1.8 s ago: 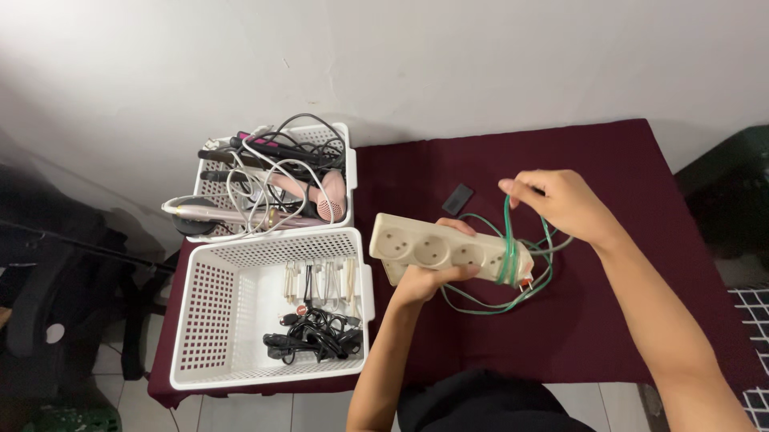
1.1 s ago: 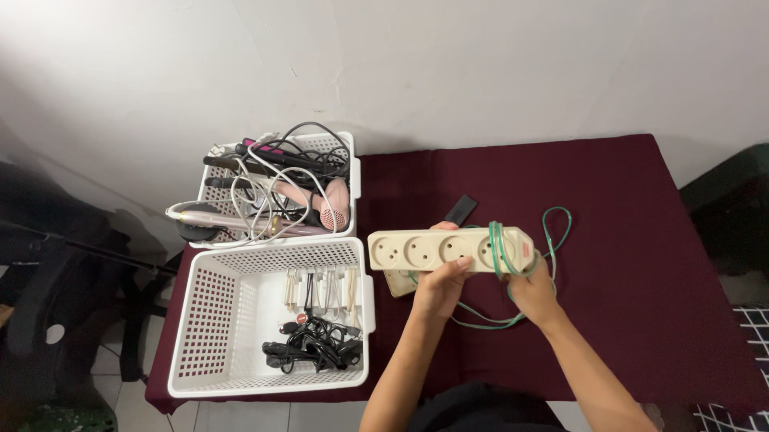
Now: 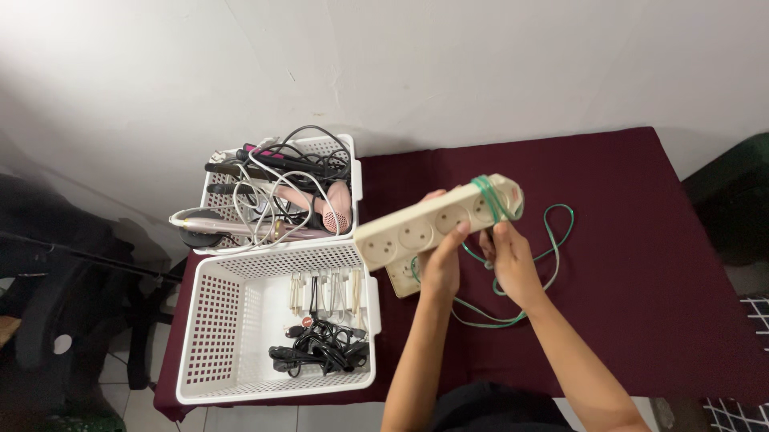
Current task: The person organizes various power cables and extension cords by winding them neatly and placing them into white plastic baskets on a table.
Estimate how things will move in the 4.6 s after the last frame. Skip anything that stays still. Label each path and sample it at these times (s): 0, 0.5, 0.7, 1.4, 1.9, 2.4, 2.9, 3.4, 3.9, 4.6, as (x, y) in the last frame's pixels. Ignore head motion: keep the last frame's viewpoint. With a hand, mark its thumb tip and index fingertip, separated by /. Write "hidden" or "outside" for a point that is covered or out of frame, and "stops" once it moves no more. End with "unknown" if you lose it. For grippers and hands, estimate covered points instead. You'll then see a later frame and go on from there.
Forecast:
cream power strip with green cord: (437, 221) (450, 243) (453, 246) (445, 255) (450, 252) (454, 258) (383, 260) (362, 255) (377, 247) (469, 277)
left hand: (468, 226)/(445, 190) (479, 247)/(454, 215) (490, 249)/(466, 219) (485, 257)/(460, 225) (489, 257)/(469, 209) (493, 260)/(476, 223) (417, 243)/(383, 220) (390, 240)/(357, 218) (407, 226)/(378, 207) (500, 277)/(500, 252)
right hand: (503, 222)/(487, 246) (517, 241)/(482, 262) (523, 241)/(494, 272) (514, 245)/(494, 281) (519, 246)/(497, 280) (518, 251)/(505, 284) (487, 304)/(488, 300) (558, 280)/(551, 283) (592, 282)/(583, 278) (617, 158)/(583, 174)

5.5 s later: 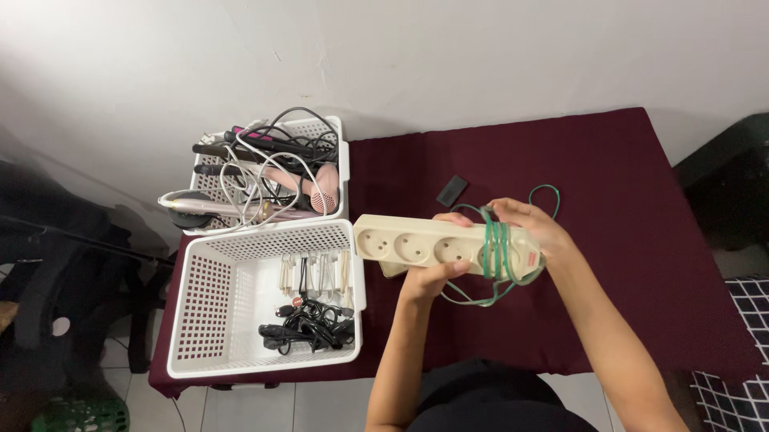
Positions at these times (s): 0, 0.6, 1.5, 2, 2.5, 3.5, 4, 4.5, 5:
cream power strip with green cord: (445, 246) (427, 218) (450, 244) (435, 226) (421, 219) (435, 217) (390, 206) (387, 209) (451, 223)
left hand: (461, 268)/(464, 226) (447, 226)/(440, 193) (471, 261)/(467, 220) (436, 241)/(441, 202) (436, 228)/(422, 194) (459, 219)/(442, 192) (420, 197)/(390, 177) (419, 191)/(386, 173) (486, 230)/(476, 195)
right hand: (501, 206)/(494, 214) (487, 242)/(466, 244) (498, 274)/(492, 230) (483, 250)/(482, 229) (471, 238)/(466, 234) (485, 229)/(466, 240) (491, 255)/(483, 248) (536, 227)/(528, 247) (531, 130)/(529, 156)

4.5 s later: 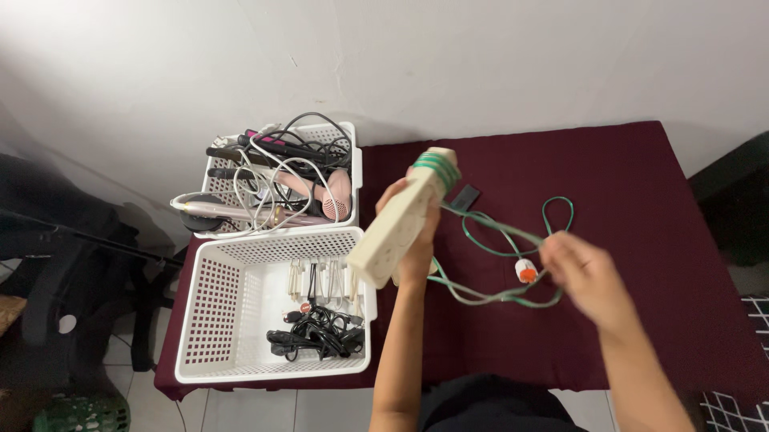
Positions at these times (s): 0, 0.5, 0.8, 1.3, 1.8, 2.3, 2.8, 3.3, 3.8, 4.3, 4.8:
cream power strip with green cord: (402, 217) (469, 235) (459, 241) (439, 229) (464, 251) (465, 233) (451, 225) (446, 224) (414, 236) (416, 242) (450, 224)
left hand: (437, 201)/(404, 181) (504, 242)/(495, 207) (482, 268)/(480, 221) (472, 256)/(466, 216) (490, 285)/(495, 244) (483, 249)/(477, 210) (482, 227)/(457, 194) (474, 231)/(455, 195) (405, 240)/(422, 214) (402, 251)/(414, 225) (451, 226)/(460, 200)
right hand: (553, 240)/(545, 261) (556, 144)/(552, 169) (518, 171)/(514, 160) (536, 180)/(541, 186) (494, 217)/(529, 229) (487, 234)/(482, 226) (487, 226)/(485, 237) (483, 229)/(477, 239) (474, 259)/(464, 251) (465, 271)/(450, 256) (487, 248)/(474, 260)

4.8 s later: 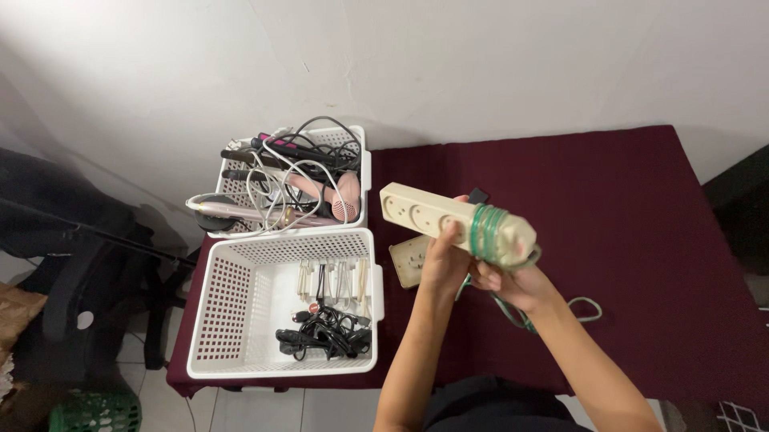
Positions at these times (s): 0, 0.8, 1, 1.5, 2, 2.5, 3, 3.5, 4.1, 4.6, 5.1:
cream power strip with green cord: (454, 223) (425, 199) (419, 195) (411, 188) (415, 180) (396, 194) (440, 218) (450, 223) (441, 224) (464, 243) (445, 229)
left hand: (455, 225)/(465, 201) (433, 194)/(429, 180) (434, 185)/(423, 174) (430, 174)/(413, 163) (422, 171)/(417, 158) (419, 180)/(395, 169) (467, 235)/(461, 205) (462, 244)/(469, 209) (469, 261)/(464, 220) (486, 283)/(495, 238) (445, 242)/(457, 206)
right hand: (490, 247)/(477, 259) (480, 249)/(473, 258) (474, 256)/(469, 260) (497, 234)/(488, 256) (501, 239)/(507, 266) (489, 284)/(490, 287) (545, 206)/(544, 193) (516, 187)/(512, 180) (532, 202)/(523, 197) (497, 222)/(499, 232) (487, 207)/(482, 200)

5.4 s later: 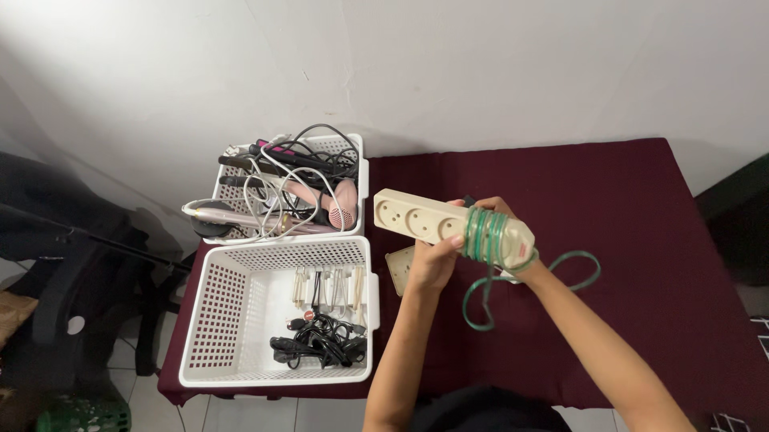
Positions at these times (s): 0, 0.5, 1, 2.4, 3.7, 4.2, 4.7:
cream power strip with green cord: (451, 227) (454, 224) (453, 226) (274, 239) (346, 213) (334, 219) (408, 231)
left hand: (460, 239)/(459, 204) (477, 236)/(460, 201) (486, 240)/(467, 203) (284, 227)/(283, 220) (364, 202)/(341, 185) (352, 209)/(336, 194) (427, 227)/(410, 206)
right hand: (467, 240)/(471, 217) (489, 251)/(482, 238) (491, 237)/(479, 256) (671, 221)/(664, 236) (613, 190)/(608, 201) (581, 204)/(577, 227) (519, 210)/(506, 206)

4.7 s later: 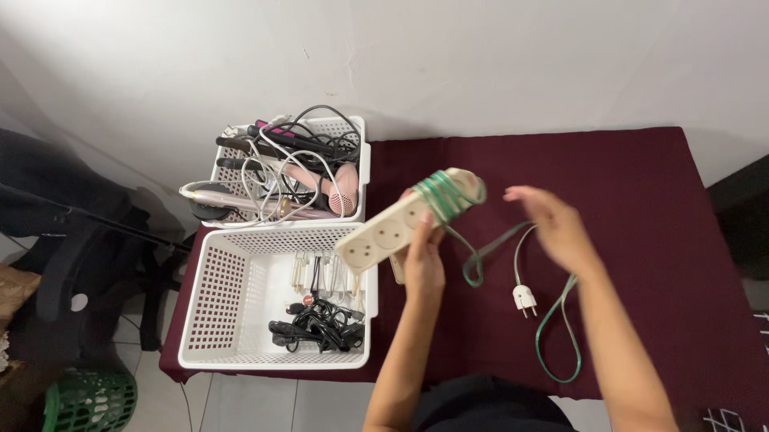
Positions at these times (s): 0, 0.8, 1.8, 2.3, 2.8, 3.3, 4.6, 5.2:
cream power strip with green cord: (408, 220) (430, 228) (430, 241) (425, 266) (440, 251) (421, 228) (431, 230) (420, 221)
left hand: (428, 215)/(411, 193) (459, 219)/(435, 197) (460, 248)/(441, 217) (433, 290)/(436, 247) (439, 264)/(446, 233) (425, 240)/(416, 212) (419, 248)/(416, 210) (426, 235)/(413, 215)
right hand: (524, 201)/(511, 195) (482, 248)/(466, 251) (482, 208)/(475, 227) (450, 250)/(456, 240) (452, 225)/(461, 237) (444, 262)/(441, 248) (467, 217)/(456, 217) (432, 228)/(434, 245)

